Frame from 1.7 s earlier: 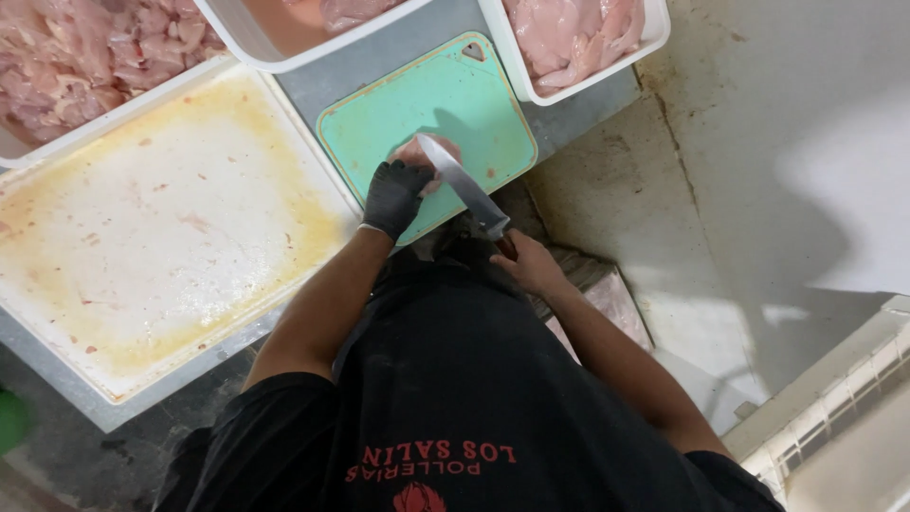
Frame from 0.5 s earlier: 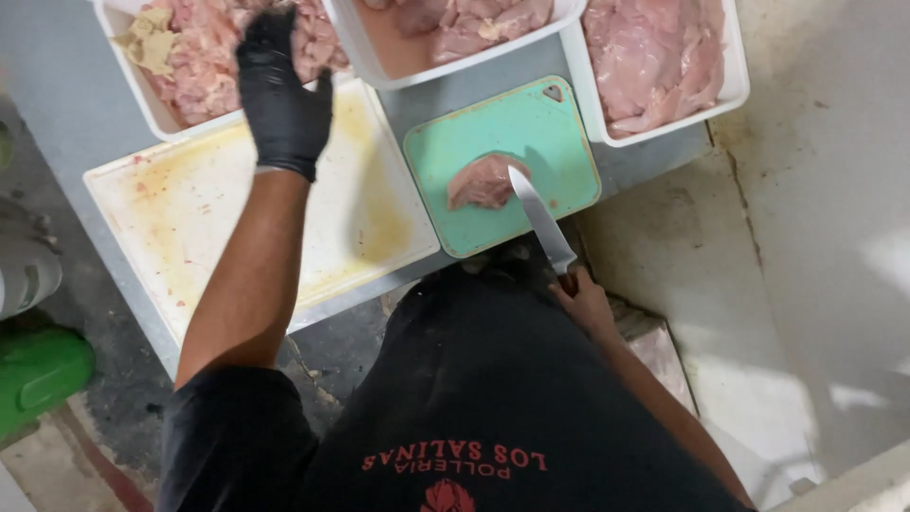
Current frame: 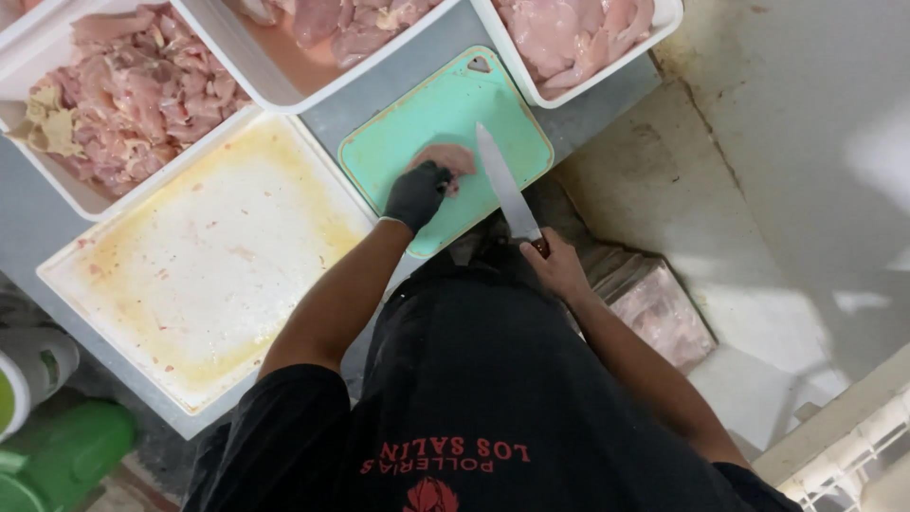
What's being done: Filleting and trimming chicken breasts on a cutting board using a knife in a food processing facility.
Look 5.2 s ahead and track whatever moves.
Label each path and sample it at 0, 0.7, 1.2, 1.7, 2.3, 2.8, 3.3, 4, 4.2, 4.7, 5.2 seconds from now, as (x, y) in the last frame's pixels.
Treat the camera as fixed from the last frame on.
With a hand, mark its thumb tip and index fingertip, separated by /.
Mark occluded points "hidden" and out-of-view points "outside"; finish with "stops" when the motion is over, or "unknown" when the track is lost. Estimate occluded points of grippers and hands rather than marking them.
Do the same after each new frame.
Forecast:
kitchen knife with brown handle: (510, 193) (465, 209) (441, 200) (517, 208) (539, 193) (532, 190) (528, 194) (503, 210) (513, 203) (505, 182) (501, 202)
raw chicken breast: (439, 166) (442, 167) (442, 173) (442, 173) (457, 170) (457, 176) (452, 176) (460, 177) stops
left hand: (447, 182)/(449, 179) (436, 166)/(438, 164) (378, 159)/(379, 149) (275, 139)/(272, 112) (430, 190)/(419, 177) (458, 188)/(475, 162) (464, 211)/(457, 155) (461, 198)/(463, 158) (475, 191)/(479, 151) (477, 192)/(483, 151) (480, 193)/(488, 153)
right hand: (522, 244)/(536, 245) (483, 228)/(481, 239) (469, 225)/(485, 240) (529, 242)/(543, 254) (547, 233)/(560, 252) (542, 231)/(556, 248) (539, 237)/(551, 252) (522, 240)/(525, 262) (529, 234)/(530, 257) (520, 209)/(527, 238) (513, 220)/(527, 248)

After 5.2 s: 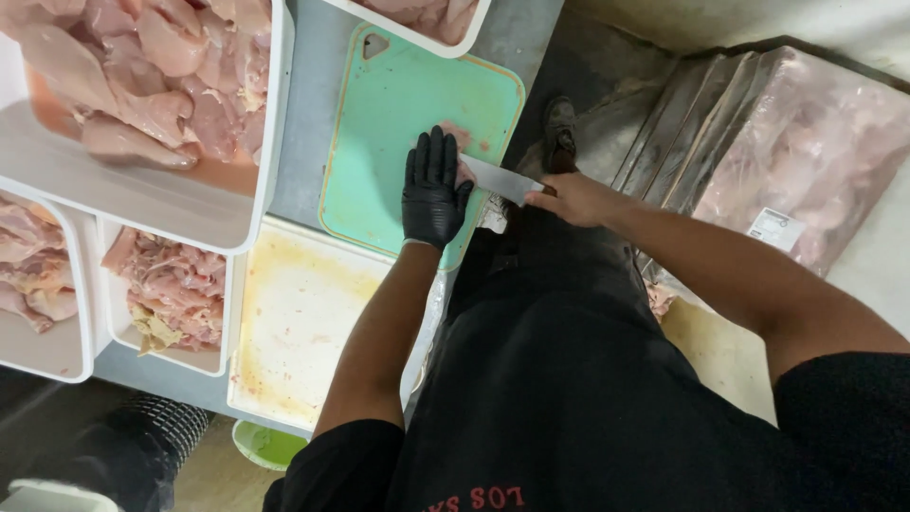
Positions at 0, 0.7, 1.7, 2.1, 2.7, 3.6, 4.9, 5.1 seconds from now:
kitchen knife with brown handle: (498, 179) (475, 198) (508, 250) (530, 212) (523, 179) (483, 159) (480, 211) (451, 205)
chicken slice with pointed tip: hidden hidden hidden (455, 161) (351, 175) stops
left hand: (474, 179)/(453, 138) (474, 177)/(456, 136) (462, 163)/(463, 123) (441, 177)/(451, 150) (464, 189)/(445, 152) (477, 181)/(456, 141) stops
right hand: (521, 192)/(554, 209) (490, 208)/(527, 215) (541, 267)/(572, 262) (563, 239)/(585, 221) (548, 207)/(567, 228) (507, 185)/(535, 206) (496, 222)/(527, 232) (478, 224)/(506, 236)

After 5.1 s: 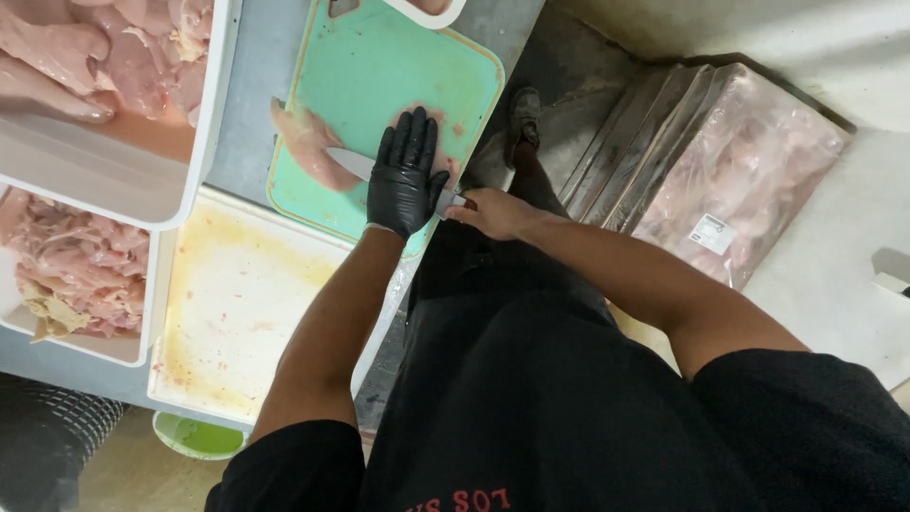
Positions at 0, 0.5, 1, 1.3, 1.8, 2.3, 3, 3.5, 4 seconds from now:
kitchen knife with brown handle: (419, 186) (472, 242) (531, 175) (516, 174) (490, 190) (484, 201) (458, 248) (487, 176) (492, 176)
thin chicken slice: hidden hidden (431, 152) (395, 205) (341, 170) (347, 156) (328, 239) (309, 150) (313, 157)
left hand: (448, 168)/(435, 121) (440, 165)/(436, 118) (413, 154)/(420, 139) (381, 214)/(375, 197) (312, 181)/(291, 164) (335, 161)/(330, 150) (302, 256)/(296, 253) (353, 202)/(337, 169) (415, 258)/(400, 213)
right hand: (447, 208)/(475, 222) (498, 255)/(525, 258) (559, 207)/(587, 218) (543, 209)/(564, 218) (518, 222)/(540, 233) (515, 233)/(548, 243) (490, 261)/(524, 257) (520, 212)/(549, 227) (517, 211)/(542, 227)

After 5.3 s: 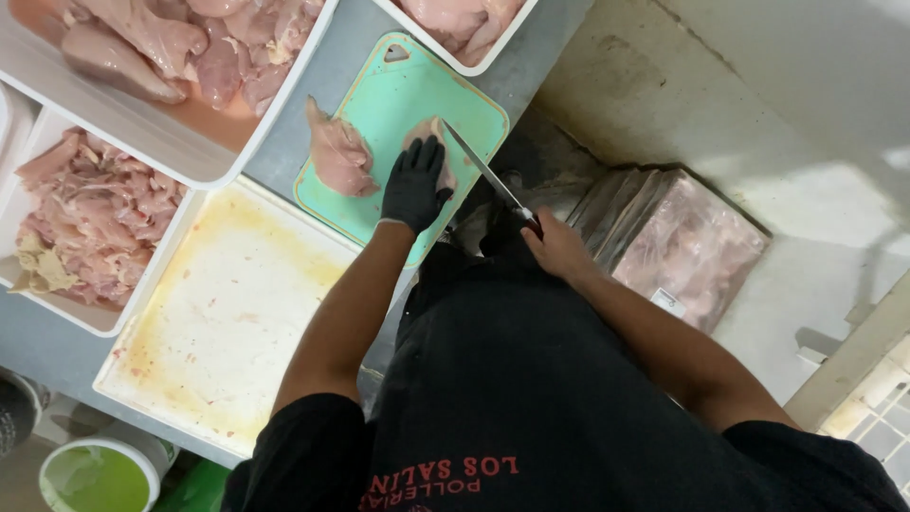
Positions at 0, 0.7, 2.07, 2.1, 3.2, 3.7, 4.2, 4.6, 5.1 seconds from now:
kitchen knife with brown handle: (495, 179) (487, 184) (431, 172) (428, 167) (493, 164) (481, 131) (509, 106) (560, 88) (571, 87)
raw chicken breast: (428, 156) (428, 156) (428, 156) (428, 156) (428, 156) (432, 157) outside hidden hidden
small fatty chicken trimming: hidden hidden hidden hidden (462, 115) (462, 115) (462, 115) (448, 85) hidden
left hand: (447, 188)/(439, 148) (429, 192)/(423, 175) (437, 195)/(426, 177) (437, 194)/(424, 176) (442, 189)/(422, 169) (437, 182)/(424, 175) outside (457, 106)/(422, 79) (330, 162)/(328, 157)
right hand: (522, 227)/(534, 224) (520, 241)/(525, 226) (470, 237)/(468, 208) (468, 234)/(466, 205) (538, 218)/(535, 191) (531, 171)/(533, 149) (569, 129)/(561, 114) (606, 109)/(598, 91) (621, 111)/(614, 90)

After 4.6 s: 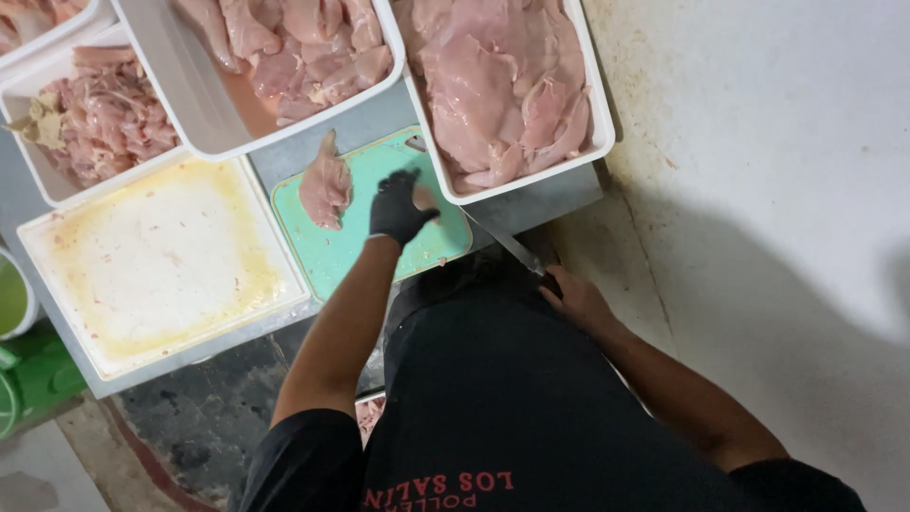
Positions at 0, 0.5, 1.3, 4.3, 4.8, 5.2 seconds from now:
kitchen knife with brown handle: (516, 250) (520, 257) (519, 257) (394, 229) stops
chicken slice with pointed tip: (326, 182) (334, 182) (344, 170) hidden hidden hidden
thin chicken slice: (327, 191) (336, 191) (347, 177) hidden hidden hidden
handful of chicken fillets: hidden hidden hidden (558, 121) (550, 65) outside
left hand: (434, 210)/(421, 174) (306, 189)/(309, 183) (364, 180)/(359, 170) (491, 58)/(475, 15) (559, 47)/(556, 5) outside
right hand: (540, 289)/(546, 271) (549, 299)/(555, 279) (553, 302)/(558, 278) unknown

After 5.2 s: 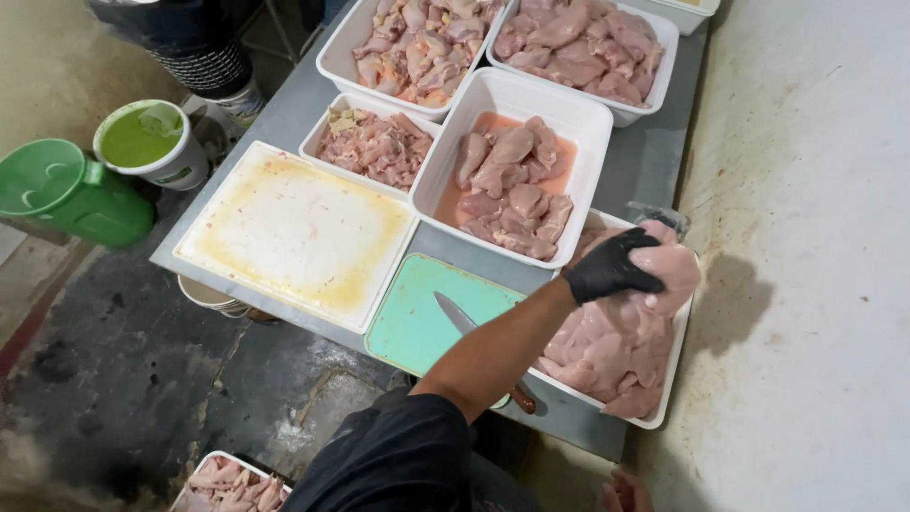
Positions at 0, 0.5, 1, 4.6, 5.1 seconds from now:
handful of chicken fillets: (663, 270) (411, 212) (264, 158) outside hidden
left hand: (648, 259)/(646, 236) (414, 213)/(411, 197) (258, 157)/(269, 136) outside outside
right hand: (606, 483)/(613, 469) (472, 427)/(482, 423) (336, 389)/(349, 382) unknown

